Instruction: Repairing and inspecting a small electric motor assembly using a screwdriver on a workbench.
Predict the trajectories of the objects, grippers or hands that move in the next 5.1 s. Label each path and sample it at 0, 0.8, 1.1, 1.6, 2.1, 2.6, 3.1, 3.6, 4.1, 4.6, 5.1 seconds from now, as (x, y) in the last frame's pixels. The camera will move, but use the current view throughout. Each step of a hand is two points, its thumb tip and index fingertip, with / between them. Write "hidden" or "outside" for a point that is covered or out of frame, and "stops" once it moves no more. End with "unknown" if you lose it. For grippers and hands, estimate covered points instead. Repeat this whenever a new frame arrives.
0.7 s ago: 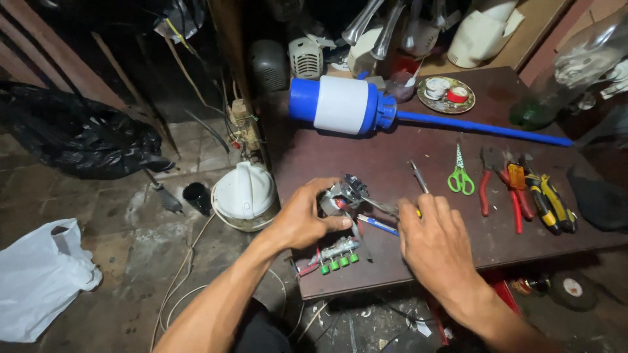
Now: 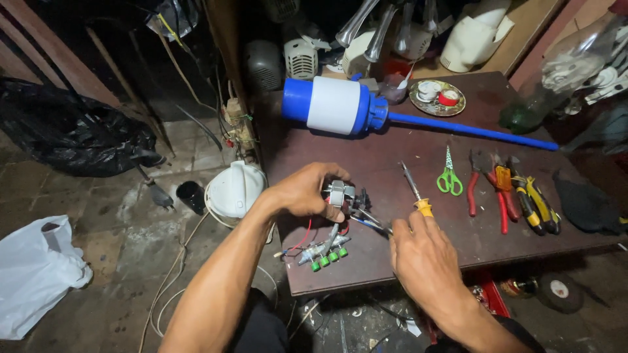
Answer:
small metal electric motor assembly: (342, 196) (353, 203) (355, 202) (352, 199) (346, 197) (341, 196) (341, 196) (338, 188) (334, 185) (341, 191) (342, 189)
yellow-handled needle-nose pliers: (391, 233) (397, 236) (472, 217) (475, 224) (479, 234) stops
left hand: (343, 221)/(347, 180) (355, 216)/(356, 213) (353, 206)/(350, 211) (341, 210)/(354, 199) (332, 218)/(348, 206) (349, 212)/(351, 219) (360, 214)/(366, 209) (347, 195)/(345, 201) (344, 195)/(340, 201) (342, 192)/(344, 202) (345, 190)/(347, 197)
right hand: (395, 238)/(399, 233) (415, 241)/(405, 210) (469, 219)/(479, 220) (464, 223)/(485, 221) (341, 240)/(343, 223) (360, 222)/(354, 222) (366, 208)/(358, 208) (350, 200)/(346, 190) (356, 194)/(346, 185) (351, 212)/(360, 193) (349, 201)/(354, 201)

